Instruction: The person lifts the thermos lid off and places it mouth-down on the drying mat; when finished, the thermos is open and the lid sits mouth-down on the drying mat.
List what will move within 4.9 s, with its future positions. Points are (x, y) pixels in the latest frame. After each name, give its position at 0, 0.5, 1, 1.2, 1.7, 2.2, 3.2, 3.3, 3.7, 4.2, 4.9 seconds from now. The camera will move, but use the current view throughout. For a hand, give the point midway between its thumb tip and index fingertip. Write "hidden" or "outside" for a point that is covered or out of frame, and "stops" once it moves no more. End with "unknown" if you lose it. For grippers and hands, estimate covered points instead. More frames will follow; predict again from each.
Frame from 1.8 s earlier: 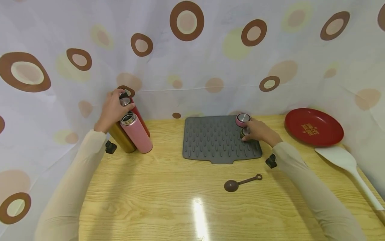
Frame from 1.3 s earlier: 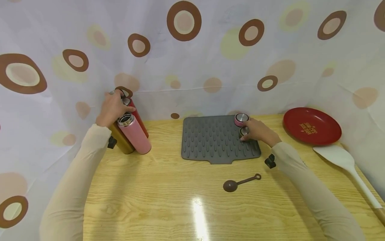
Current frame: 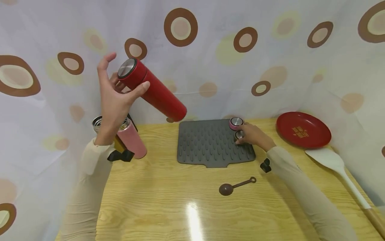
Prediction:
red thermos body: (162, 98) (188, 149) (182, 160) (183, 154) (194, 140) (186, 145) (181, 148) stops
red thermos lid: (131, 72) (174, 110) (195, 131) (204, 137) (217, 127) (220, 138) (213, 143) (213, 144) (210, 139) (212, 139) (211, 142)
left hand: (142, 74) (179, 113) (199, 133) (205, 138) (200, 140) (201, 144) (197, 148) stops
right hand: (239, 136) (238, 135) (208, 128) (201, 135) (217, 125) (220, 133) (215, 143) (214, 145) (219, 133) (219, 133) (215, 146)

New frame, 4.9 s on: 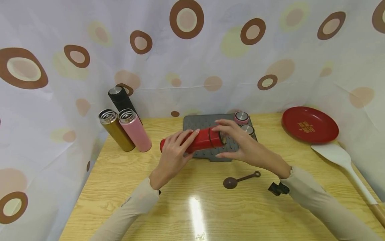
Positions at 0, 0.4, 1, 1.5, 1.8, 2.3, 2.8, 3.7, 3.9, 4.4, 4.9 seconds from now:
red thermos body: (187, 141) (189, 142) (188, 142) (188, 147) (190, 147) (188, 148) (162, 142) (151, 137) stops
red thermos lid: (217, 137) (219, 137) (218, 138) (217, 141) (222, 140) (220, 140) (235, 125) (228, 131) (227, 131) (225, 118) (223, 119)
left hand: (201, 142) (203, 143) (202, 143) (201, 147) (204, 147) (200, 147) (169, 137) (156, 135) stops
right hand: (220, 141) (220, 128) (223, 144) (221, 139) (220, 135) (222, 145) (234, 127) (228, 132) (227, 132) (225, 119) (224, 119)

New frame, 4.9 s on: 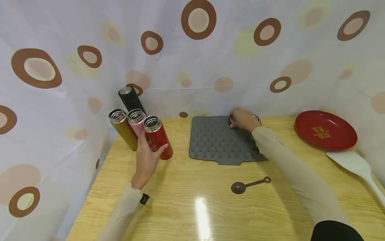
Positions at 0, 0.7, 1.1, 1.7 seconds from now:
left hand: (163, 135) (128, 85) (137, 92) (137, 97)

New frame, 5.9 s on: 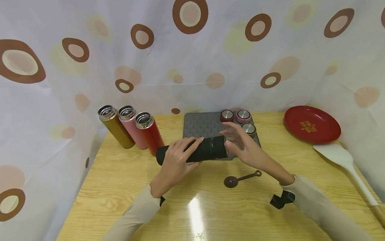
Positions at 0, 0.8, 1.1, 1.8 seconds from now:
black thermos body: (187, 152) (187, 153) (180, 148) (146, 145)
black thermos lid: (220, 147) (220, 146) (228, 144) (238, 134)
left hand: (207, 150) (201, 149) (189, 144) (151, 139)
right hand: (225, 135) (224, 150) (230, 143) (238, 132)

